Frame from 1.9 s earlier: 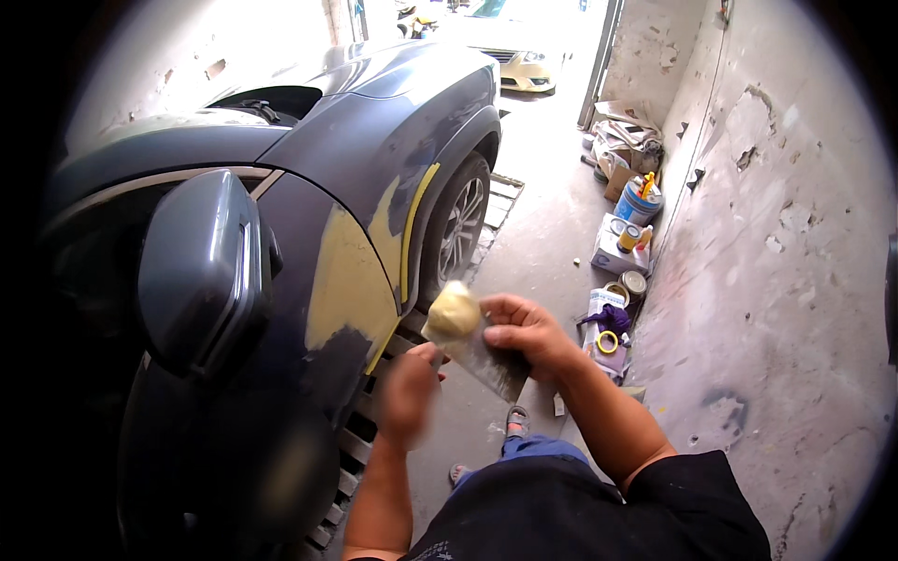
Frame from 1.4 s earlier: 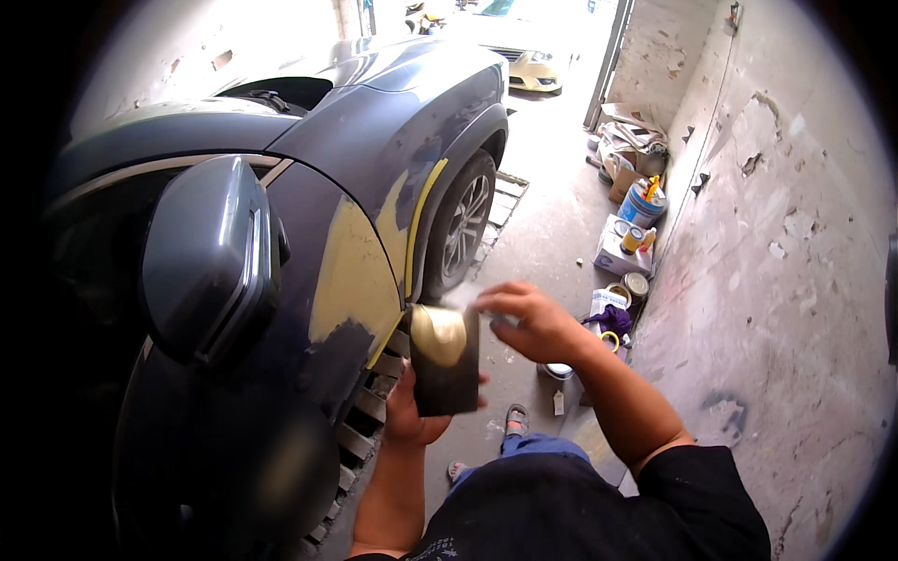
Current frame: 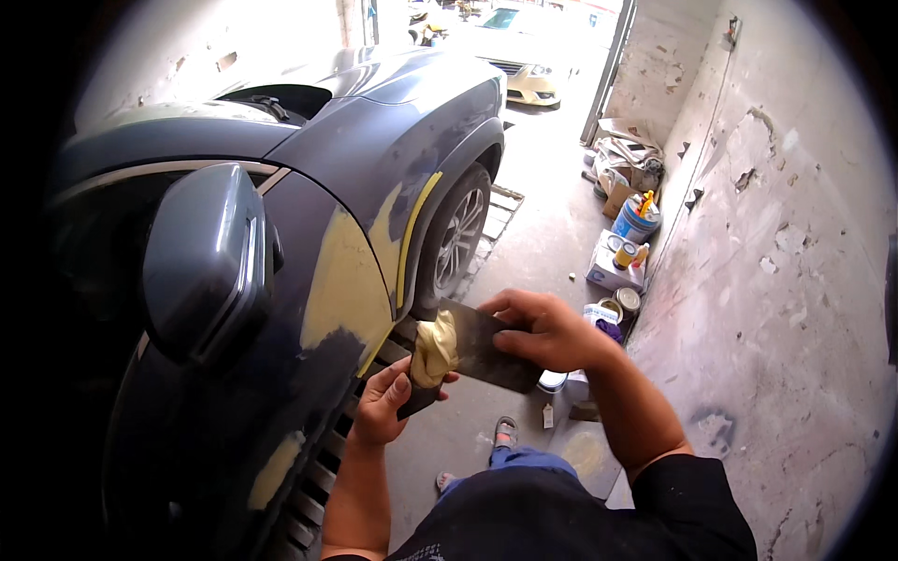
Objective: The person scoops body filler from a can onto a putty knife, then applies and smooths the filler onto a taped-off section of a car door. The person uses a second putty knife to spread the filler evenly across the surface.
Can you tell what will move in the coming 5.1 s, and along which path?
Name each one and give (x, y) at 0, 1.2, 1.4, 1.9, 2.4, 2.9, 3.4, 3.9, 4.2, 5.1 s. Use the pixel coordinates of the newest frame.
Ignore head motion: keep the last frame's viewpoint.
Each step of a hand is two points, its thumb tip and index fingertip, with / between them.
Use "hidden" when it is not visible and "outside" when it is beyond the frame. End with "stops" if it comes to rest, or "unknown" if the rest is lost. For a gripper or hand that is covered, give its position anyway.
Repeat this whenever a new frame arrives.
dark rectangular putty knife: (421, 381) (461, 403) (448, 397) (439, 375) (447, 368) (435, 393) (416, 355) (433, 393) (433, 364) (423, 359)
gray steel putty knife: (488, 348) (502, 353) (501, 348) (538, 334) (497, 356) (479, 349) (437, 347) (477, 334) (480, 394) (439, 328)
left hand: (401, 374)/(432, 348) (413, 385)/(471, 383) (409, 380)/(461, 373) (397, 369)/(443, 349) (441, 387)/(447, 359) (387, 382)/(440, 362) (392, 369)/(414, 341) (375, 382)/(434, 355) (432, 394)/(434, 340) (382, 365)/(418, 338)
right hand: (503, 343)/(482, 319) (508, 345)/(491, 325) (524, 365)/(512, 329) (546, 355)/(532, 319) (513, 353)/(491, 317) (500, 358)/(466, 341) (475, 375)/(441, 357) (518, 353)/(490, 333) (488, 389)/(475, 360) (469, 358)/(444, 339)

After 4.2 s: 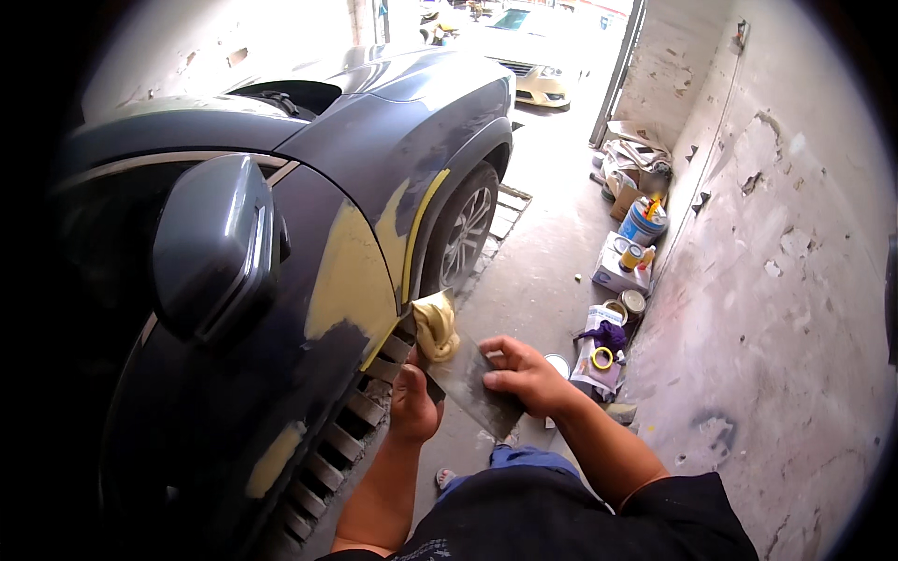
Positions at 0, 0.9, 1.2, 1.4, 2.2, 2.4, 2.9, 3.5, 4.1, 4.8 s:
dark rectangular putty knife: (432, 353) (422, 351) (408, 344) (414, 370) (422, 366) (414, 392) (434, 394) (459, 401) (447, 385) (437, 372)
gray steel putty knife: (478, 386) (439, 319) (423, 329) (453, 342) (485, 337) (453, 372) (517, 345) (504, 353) (498, 348) (494, 342)
left hand: (429, 383)/(433, 331) (382, 354)/(418, 330) (382, 354)/(406, 330) (369, 360)/(420, 343) (399, 362)/(426, 344) (380, 369)/(435, 363) (388, 377)/(449, 377) (418, 377)/(473, 386) (404, 370)/(455, 361) (435, 374)/(450, 350)
right hand: (486, 381)/(474, 353) (468, 349)/(444, 330) (463, 357)/(433, 336) (491, 368)/(450, 361) (499, 339)/(477, 313) (510, 373)/(473, 380) (524, 341)/(501, 316) (509, 337)/(494, 318) (531, 358)/(499, 350) (511, 336)/(493, 303)

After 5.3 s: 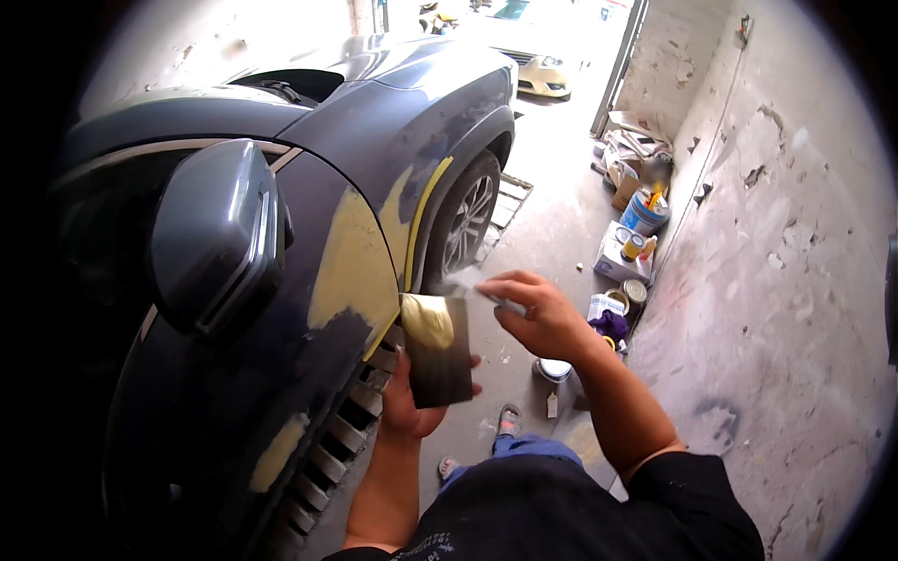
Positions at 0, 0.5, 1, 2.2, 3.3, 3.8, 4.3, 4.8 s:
dark rectangular putty knife: (438, 351) (410, 349) (430, 359) (424, 340) (420, 334) (431, 385) (453, 389) (420, 358)
gray steel putty knife: (477, 288) (452, 344) (513, 307) (442, 317) (473, 385) (460, 351) (492, 362) (495, 322)
left hand: (398, 345)/(439, 327) (377, 350)/(402, 327) (381, 355)/(437, 326) (395, 345)/(427, 321) (391, 355)/(422, 317) (385, 366)/(446, 354) (412, 369)/(461, 373) (406, 383)/(418, 337)
right hand: (500, 321)/(474, 298) (489, 360)/(457, 344) (537, 332)/(521, 306) (478, 352)/(451, 332) (477, 372)/(466, 348) (498, 368)/(473, 353) (489, 348)/(476, 325) (502, 330)/(504, 311)

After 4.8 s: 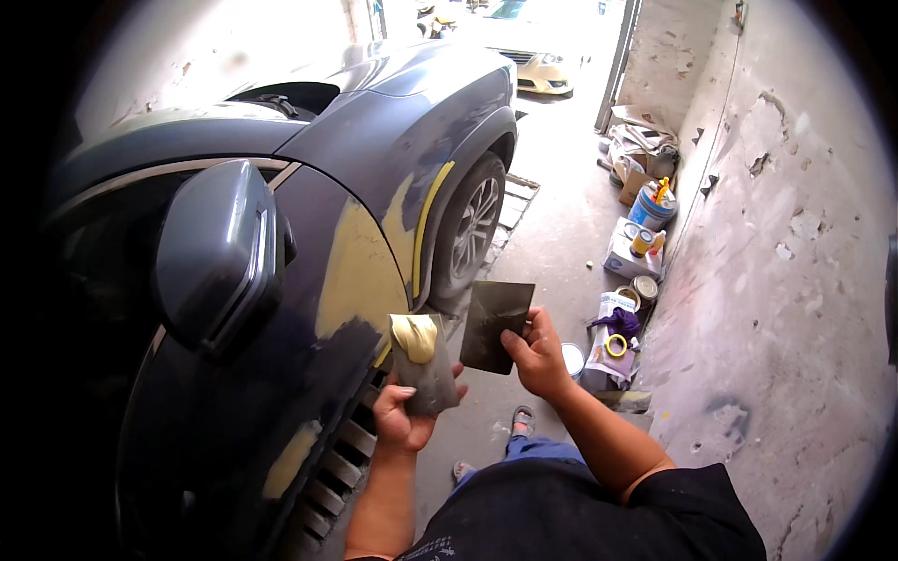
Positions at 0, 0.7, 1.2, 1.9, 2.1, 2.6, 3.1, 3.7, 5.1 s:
dark rectangular putty knife: (424, 365) (428, 356) (426, 350) (441, 345) (442, 351) (428, 391) (413, 362) (420, 397) (386, 311)
gray steel putty knife: (497, 327) (473, 377) (510, 358) (502, 383) (491, 373) (455, 343) (433, 332) (432, 356) (447, 264)
left hand: (410, 390)/(422, 344) (429, 390)/(423, 349) (418, 385)/(416, 335) (445, 387)/(440, 330) (440, 371)/(449, 335) (386, 379)/(440, 366) (373, 369)/(411, 344) (368, 380)/(427, 365) (350, 311)/(397, 297)
right hand: (504, 335)/(506, 316) (481, 386)/(465, 363) (516, 369)/(506, 344) (512, 378)/(502, 360) (498, 365)/(492, 348) (496, 369)/(469, 353) (467, 356)/(442, 333) (483, 382)/(435, 372) (446, 298)/(437, 270)

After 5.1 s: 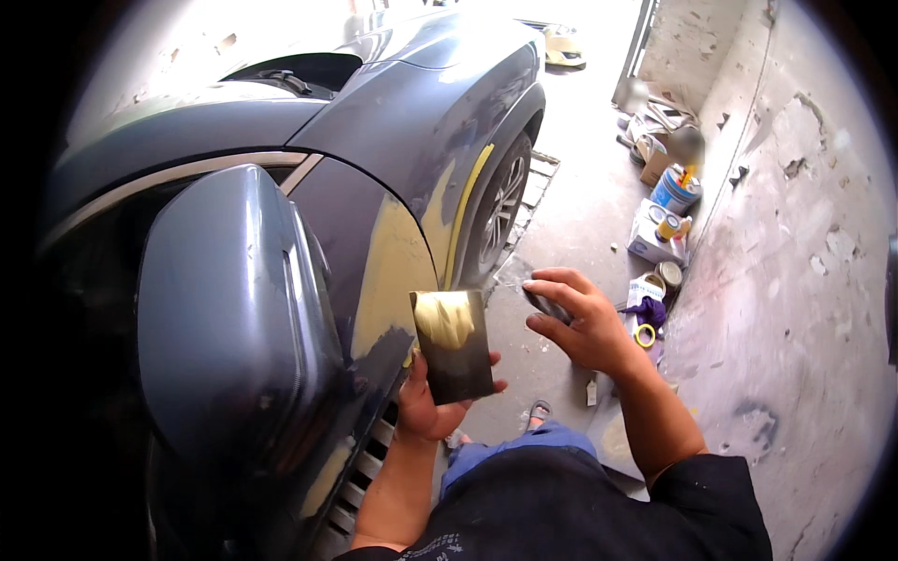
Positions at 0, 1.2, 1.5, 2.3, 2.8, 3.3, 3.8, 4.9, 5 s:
dark rectangular putty knife: (453, 346) (375, 394) (376, 394) (377, 391) (378, 390) (377, 387) (385, 383) stops
gray steel putty knife: (532, 292) (407, 250) (402, 239) (397, 244) (397, 272) (398, 259) (400, 238) (413, 253) (411, 249)
left hand: (409, 350)/(462, 325) (344, 393)/(376, 375) (345, 394)/(376, 376) (342, 389)/(381, 374) (347, 389)/(379, 371) (347, 388)/(378, 369) (355, 384)/(387, 367) stops
right hand: (530, 333)/(520, 301) (399, 267)/(411, 243) (390, 255)/(407, 228) (388, 264)/(400, 236) (389, 291)/(399, 258) (391, 280)/(402, 249) (390, 258)/(406, 234) (404, 270)/(418, 247) (402, 267)/(417, 245)

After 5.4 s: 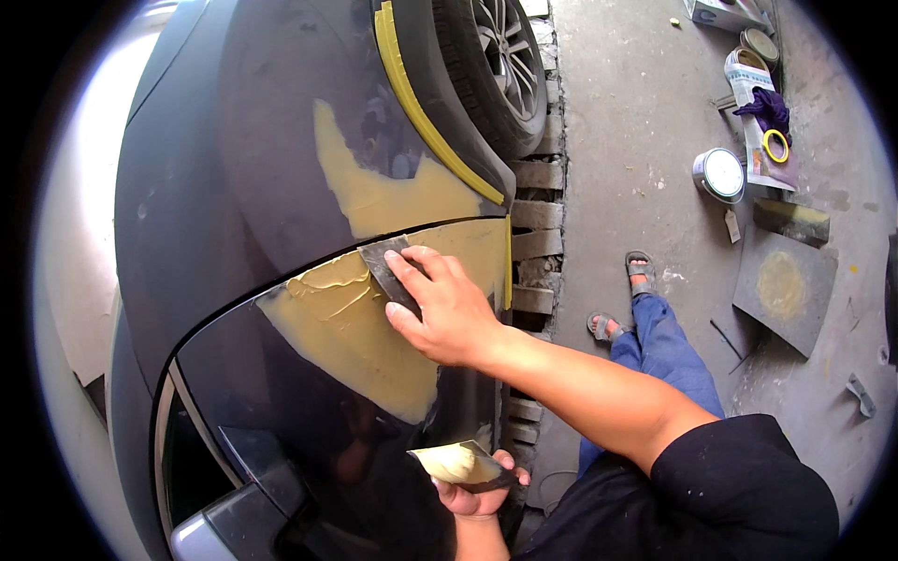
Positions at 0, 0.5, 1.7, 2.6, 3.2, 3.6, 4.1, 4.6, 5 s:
dark rectangular putty knife: (464, 467) (467, 465) (477, 453) (479, 456) (465, 467) (456, 474) (465, 470) (483, 475) (486, 472)
gray steel putty knife: (393, 273) (390, 295) (422, 269) (420, 274) (391, 282) (414, 338) (413, 360) (385, 312) (391, 293)
left hand: (431, 481)/(456, 447) (433, 478)/(461, 446) (442, 468)/(472, 441) (444, 471)/(473, 444) (434, 479)/(464, 456) (424, 488)/(459, 463) (436, 488)/(462, 458) (450, 491)/(478, 465) (453, 486)/(479, 460)
right hand: (399, 313)/(398, 260) (399, 336)/(394, 282) (425, 309)/(425, 259) (426, 314)/(425, 264) (407, 328)/(398, 273) (432, 373)/(413, 329) (437, 385)/(409, 355) (416, 322)/(379, 335) (417, 303)/(378, 321)

